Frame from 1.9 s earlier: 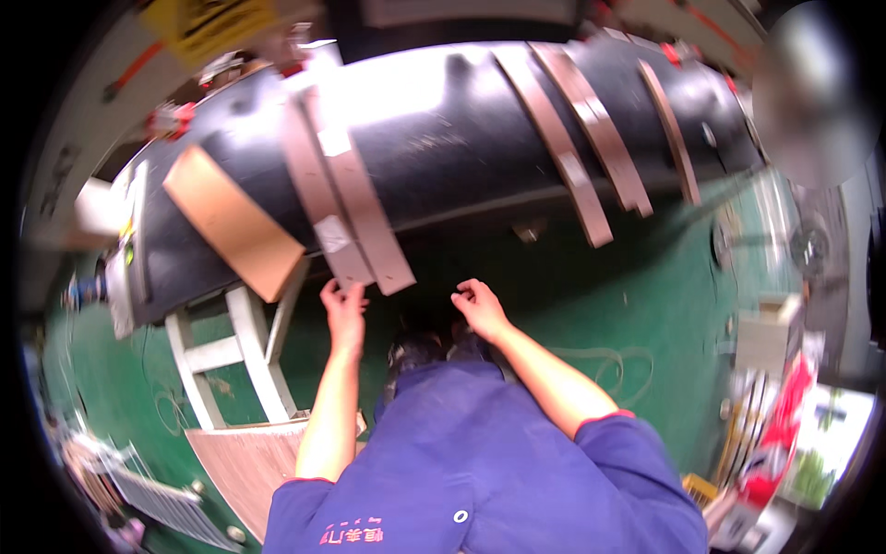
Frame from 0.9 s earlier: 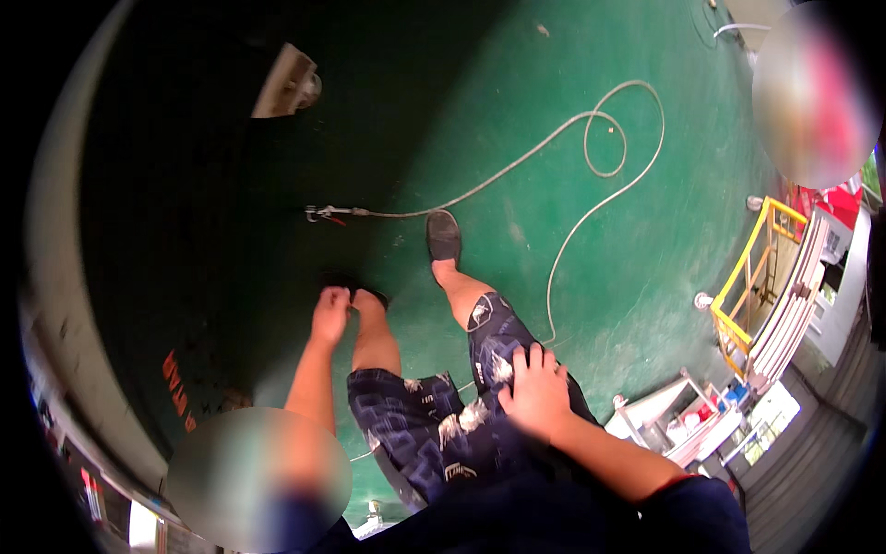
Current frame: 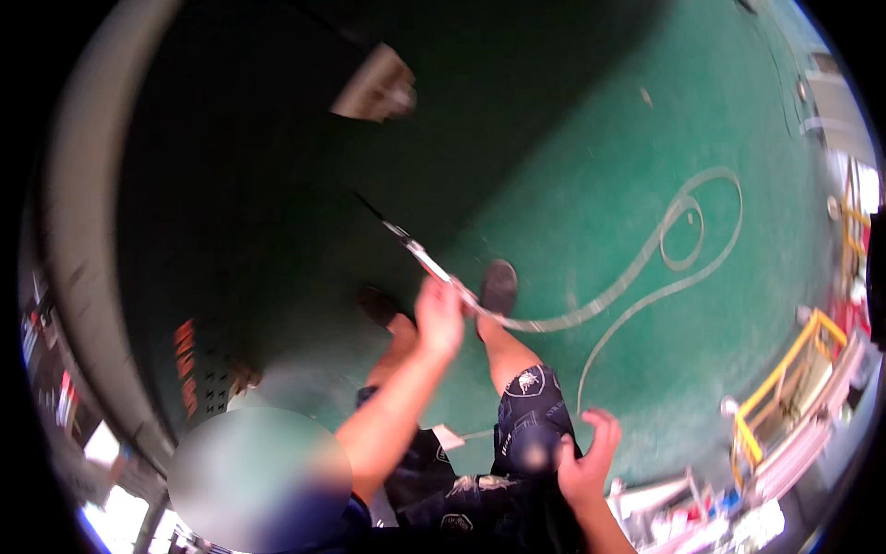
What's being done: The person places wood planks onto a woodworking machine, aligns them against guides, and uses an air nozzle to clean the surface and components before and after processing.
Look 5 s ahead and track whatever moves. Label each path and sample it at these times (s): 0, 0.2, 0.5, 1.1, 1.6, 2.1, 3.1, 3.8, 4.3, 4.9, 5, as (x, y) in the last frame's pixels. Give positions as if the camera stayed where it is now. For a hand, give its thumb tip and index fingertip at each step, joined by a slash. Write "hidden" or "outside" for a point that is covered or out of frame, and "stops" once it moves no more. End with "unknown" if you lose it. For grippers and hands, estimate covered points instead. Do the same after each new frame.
narrow brown plank with white label: (96, 407) (96, 407) (96, 407) (85, 399) (85, 401) (86, 402) (80, 391) stops
narrow brown plank with white label: (93, 396) (93, 396) (93, 396) (87, 382) (86, 387) (89, 388) (74, 370) stops
wide tan board: (115, 440) (115, 440) (115, 440) (115, 440) (115, 440) (115, 435) (114, 426) (119, 435) (163, 502) (292, 545) (304, 541)
air blow gun with hose: (415, 252) (380, 415) outside (161, 530) (135, 518) hidden (126, 506) (109, 484) (127, 490) (146, 509) (145, 505)
left hand: (452, 279)/(457, 285) (508, 441)/(498, 419) outside/(368, 551) (138, 398)/(129, 406) (128, 399)/(125, 405) (137, 397)/(129, 406) (152, 447)/(169, 433) (149, 449)/(157, 431) (201, 528)/(198, 502) outside/(321, 539) (325, 550)/(346, 537)
right hand: (568, 441)/(588, 416) (507, 473)/(535, 399) outside/(269, 534) (199, 522)/(242, 516) (160, 502)/(195, 509) unknown

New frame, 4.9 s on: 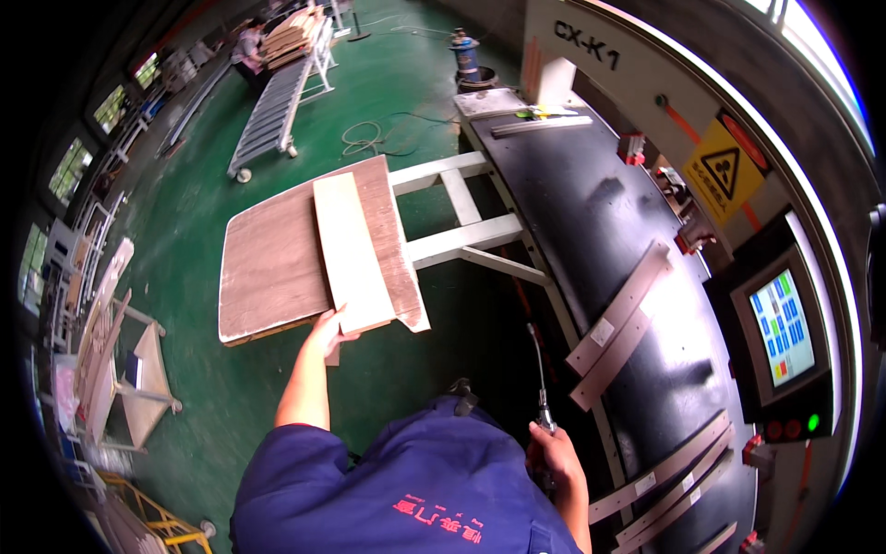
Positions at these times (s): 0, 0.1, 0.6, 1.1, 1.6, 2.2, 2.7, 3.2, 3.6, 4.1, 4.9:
narrow brown plank with white label: (623, 303) (623, 303) (623, 303) (631, 278) (628, 258) (622, 263) (624, 263) (621, 258) (625, 257) (628, 260) (636, 251)
narrow brown plank with white label: (627, 337) (627, 337) (627, 337) (634, 306) (629, 288) (625, 293) (626, 294) (627, 284) (631, 283) (634, 284) (644, 274)
wide tan board: (350, 251) (344, 257) (329, 231) stops
air blow gun with hose: (545, 415) (546, 420) (581, 463) (597, 436) (595, 377) (623, 345) (645, 312) (600, 366) (603, 351) (615, 350) (630, 346)
left hand: (345, 303)/(352, 308) (343, 311)/(339, 324) (550, 347)/(545, 319) (604, 350)/(617, 317) (599, 328)/(610, 300) (588, 340)/(600, 310) (585, 344)/(596, 314) (596, 326)/(607, 298) (602, 320)/(613, 293) (606, 324)/(617, 297) (629, 304)/(635, 282)
right hand: (531, 424)/(536, 442) (532, 424)/(536, 444) (569, 458)/(556, 475) (585, 427)/(578, 437) (584, 370)/(574, 387) (611, 340)/(601, 356) (634, 307)/(630, 321) (587, 362)/(580, 380) (592, 347)/(582, 361) (603, 343)/(593, 357) (617, 339)/(611, 350)

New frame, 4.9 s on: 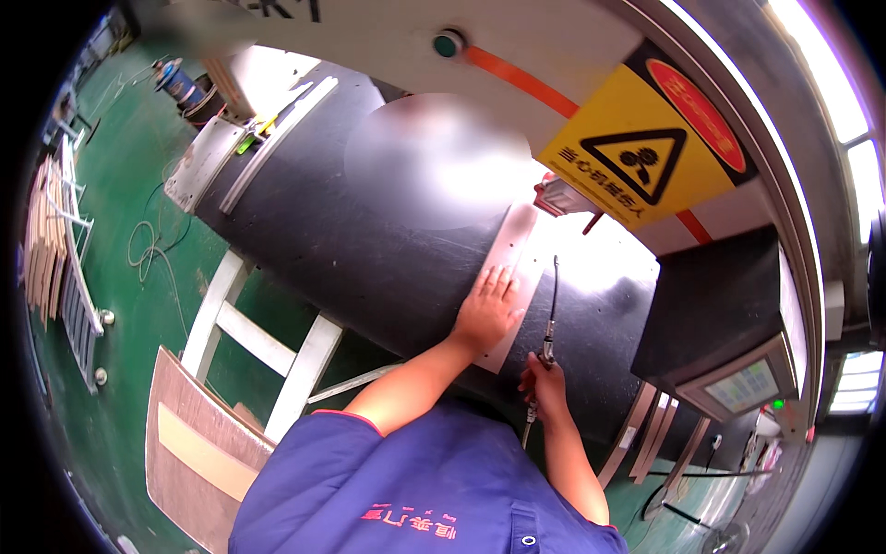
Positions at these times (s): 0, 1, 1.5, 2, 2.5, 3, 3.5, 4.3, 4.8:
air blow gun with hose: (547, 350) (531, 317) (524, 334) (531, 351) (526, 343) (510, 315) (518, 324) (512, 322) (522, 342)
left hand: (522, 311)/(515, 279) (513, 302)/(513, 276) (507, 295)/(506, 270) (504, 323)/(505, 287) stops
right hand: (529, 354)/(529, 365) (514, 327)/(517, 319) (506, 352)/(511, 343) (511, 371)/(517, 366) (508, 362)/(513, 360) (499, 326)/(506, 318) (503, 329)/(505, 323) (500, 325)/(503, 322) (513, 347)/(522, 357)

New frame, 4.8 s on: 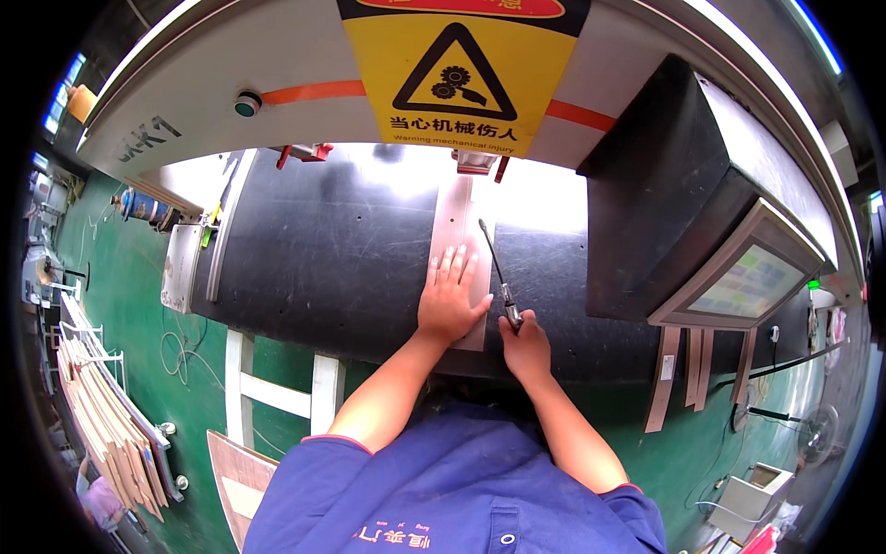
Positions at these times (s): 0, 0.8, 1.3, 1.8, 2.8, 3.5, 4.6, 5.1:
narrow brown plank with white label: (478, 250) (475, 253) (475, 262) (471, 268) (474, 267) (473, 255) (477, 253) (474, 261)
air blow gun with hose: (511, 310) (535, 352) (553, 388) (539, 392) (504, 331) (507, 295) (515, 252) (515, 256)
right hand: (502, 319)/(518, 325) (526, 361)/(537, 361) (543, 396)/(549, 393) (529, 400)/(535, 396) (489, 344)/(499, 332) (491, 317)/(497, 295) (503, 261)/(499, 254) (504, 262)/(501, 253)

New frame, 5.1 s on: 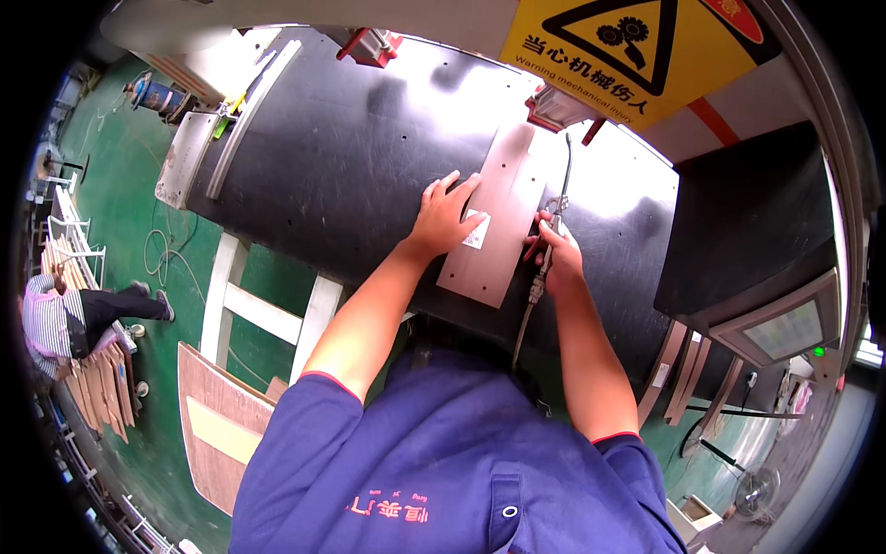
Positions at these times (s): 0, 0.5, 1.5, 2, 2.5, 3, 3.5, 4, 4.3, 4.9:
air blow gun with hose: (554, 222) (554, 223) (556, 226) (565, 240) (592, 348) (591, 378) (593, 379) (586, 367) (575, 384) (581, 424)
left hand: (481, 217)/(475, 178) (483, 217)/(478, 178) (515, 234)/(516, 201) (508, 230)/(509, 198) (502, 217)/(501, 186) (546, 154)/(533, 114) (379, 19)/outside (358, 53)/(328, 2) (458, 322)/(456, 317) (455, 374)/(449, 365)
right hand: (542, 224)/(539, 214) (540, 226)/(538, 216) (544, 230)/(541, 217) (554, 245)/(550, 232) (577, 353)/(576, 337) (572, 385)/(572, 370) (574, 384)/(573, 371) (567, 375)/(565, 364) (559, 389)/(557, 378) (566, 427)/(566, 417)

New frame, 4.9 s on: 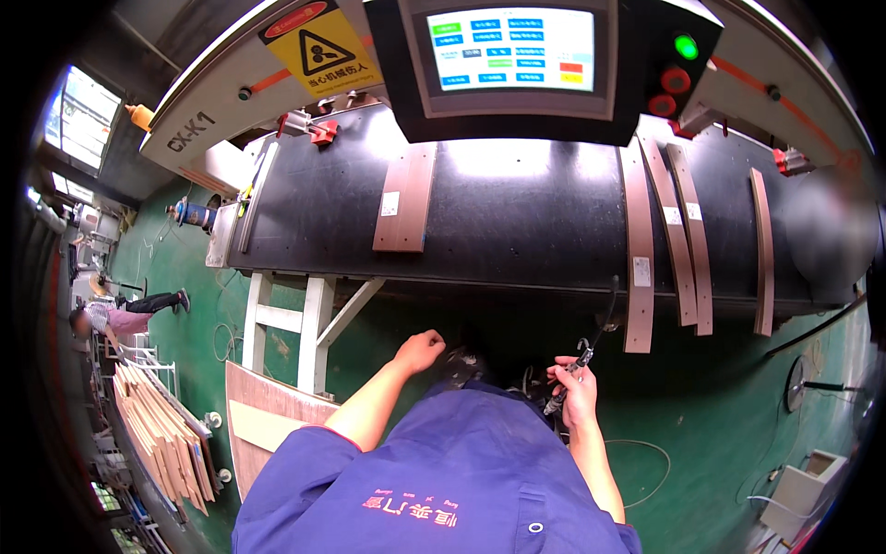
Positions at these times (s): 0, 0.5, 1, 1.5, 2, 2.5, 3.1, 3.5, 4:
air blow gun with hose: (579, 361) (634, 401) (619, 464) (649, 448) (547, 374) (600, 413) (579, 345) (572, 312) (560, 311)
left hand: (443, 346)/(440, 343) (450, 365)/(447, 364) (527, 406)/(529, 401) (624, 459)/(630, 447) (541, 379)/(537, 372) (587, 422)/(579, 409) (581, 381)/(574, 368) (554, 336)/(537, 326) (539, 349)/(535, 349)
right hand: (559, 367)/(558, 358) (614, 398)/(617, 391) (608, 451)/(611, 445) (637, 459)/(649, 446) (596, 478)/(590, 471) (603, 462)/(601, 458) (557, 388)/(558, 353) (566, 341)/(553, 324) (573, 299)/(552, 326)

